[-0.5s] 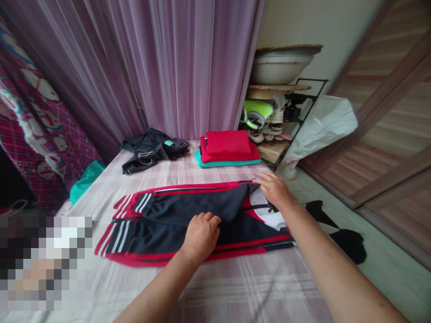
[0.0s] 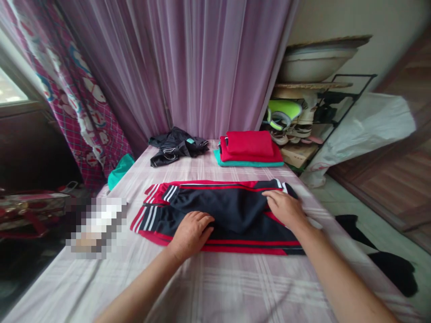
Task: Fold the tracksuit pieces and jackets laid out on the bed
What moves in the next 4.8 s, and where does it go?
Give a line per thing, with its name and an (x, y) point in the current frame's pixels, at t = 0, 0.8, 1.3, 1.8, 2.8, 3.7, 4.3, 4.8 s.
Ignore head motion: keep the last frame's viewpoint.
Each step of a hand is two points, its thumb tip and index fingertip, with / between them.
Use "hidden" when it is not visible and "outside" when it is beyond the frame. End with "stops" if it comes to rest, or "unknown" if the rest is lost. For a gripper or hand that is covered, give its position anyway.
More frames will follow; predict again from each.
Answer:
red and navy track jacket: (219, 215) (220, 214) (218, 218) (218, 220) (215, 221) (218, 225) (219, 224) (213, 221)
left hand: (211, 227)/(215, 222) (148, 229)/(154, 226) (140, 251)/(147, 247) (174, 226)/(174, 208) (199, 197)/(196, 186) (195, 193)/(192, 186) stops
right hand: (270, 197)/(261, 194) (264, 236)/(260, 235) (270, 244)/(267, 245) (259, 227)/(255, 225) (210, 185)/(207, 183) (281, 179)/(288, 177) (264, 178)/(266, 174) (218, 180)/(214, 178)

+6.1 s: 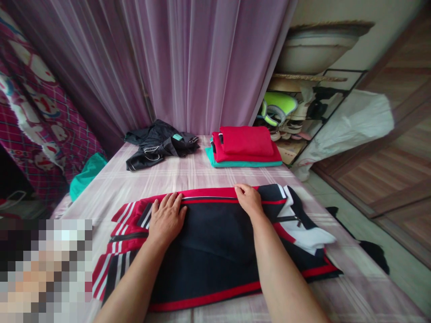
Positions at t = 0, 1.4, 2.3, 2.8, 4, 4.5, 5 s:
red and navy track jacket: (212, 244) (218, 244) (218, 243) (217, 245) (217, 245) (217, 263) (210, 253)
right hand: (237, 187)/(232, 187) (255, 182)/(250, 177) (255, 183)/(253, 178) (194, 212)/(192, 199) (196, 211)/(192, 199) (148, 275)/(147, 263) (123, 278)/(125, 273)

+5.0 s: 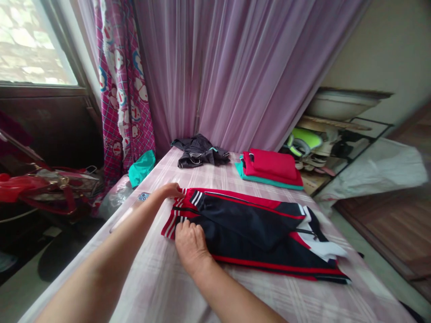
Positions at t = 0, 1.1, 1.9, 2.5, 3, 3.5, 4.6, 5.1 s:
red and navy track jacket: (246, 229) (275, 234) (267, 231) (271, 238) (258, 219) (260, 229) (257, 232) (266, 205)
left hand: (184, 198)/(180, 195) (265, 194)/(261, 193) (232, 197)/(221, 197) (223, 174)/(216, 184) (241, 191)/(228, 188) unknown
right hand: (181, 233)/(180, 231) (287, 252)/(300, 240) (234, 262)/(234, 240) (298, 247)/(276, 235) (290, 237)/(287, 229) (288, 217)/(291, 205) (280, 235)/(276, 234) (287, 204)/(285, 199)

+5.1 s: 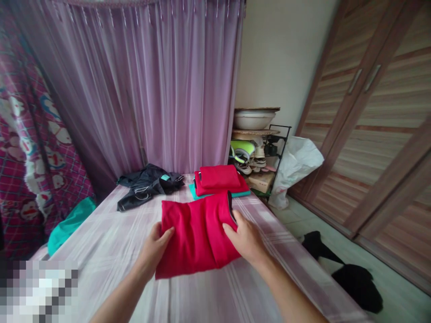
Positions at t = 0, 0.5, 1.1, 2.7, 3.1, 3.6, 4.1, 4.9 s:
red and navy track jacket: (199, 235) (217, 175) (219, 171) stops
dark jacket with mint panels: (148, 185) (148, 185) (151, 183) (150, 224) (178, 228) (173, 241) (162, 244) (158, 240)
right hand: (227, 222)/(227, 216) (229, 168)/(233, 161) (224, 222)/(220, 212) (196, 261)/(198, 270) (262, 256)/(262, 259) (270, 263)/(273, 265) (255, 261)/(259, 244) (207, 244)/(204, 222)

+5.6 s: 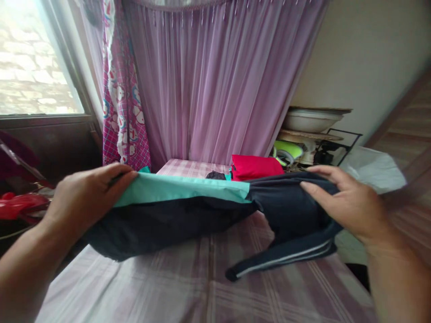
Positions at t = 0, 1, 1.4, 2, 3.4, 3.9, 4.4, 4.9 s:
dark jacket with mint panels: (195, 215) (193, 209) (192, 209) (191, 204) (183, 196) (197, 211) (195, 215) (198, 216)
left hand: (134, 174)/(127, 174) (186, 234)/(186, 220) (185, 238)/(186, 220) (182, 238)/(188, 234) (186, 168)/(184, 170) (237, 197)/(236, 198) (220, 232)/(222, 227) (178, 238)/(179, 223)
right hand: (302, 182)/(305, 172) (244, 219)/(246, 220) (228, 148)/(233, 146) (259, 216)/(259, 217) (224, 190)/(223, 190) (322, 262)/(300, 271) (241, 227)/(235, 207) unknown

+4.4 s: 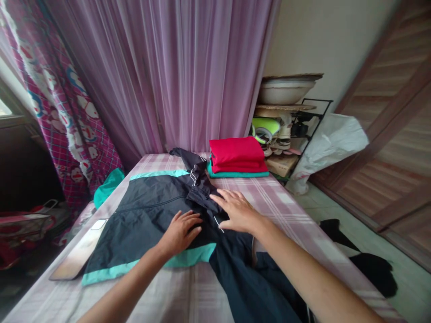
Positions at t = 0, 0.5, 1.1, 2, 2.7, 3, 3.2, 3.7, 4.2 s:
dark jacket with mint panels: (172, 215) (181, 213) (176, 218) (179, 219) (179, 219) (177, 226) (168, 230) (169, 218) (168, 219)
left hand: (200, 229)/(203, 221) (158, 243)/(158, 226) (154, 242)/(155, 231) (191, 210)/(188, 199) (158, 251)/(159, 237) (159, 262)/(161, 240) (160, 265)/(161, 241) (163, 269)/(164, 241) (161, 263)/(166, 244)

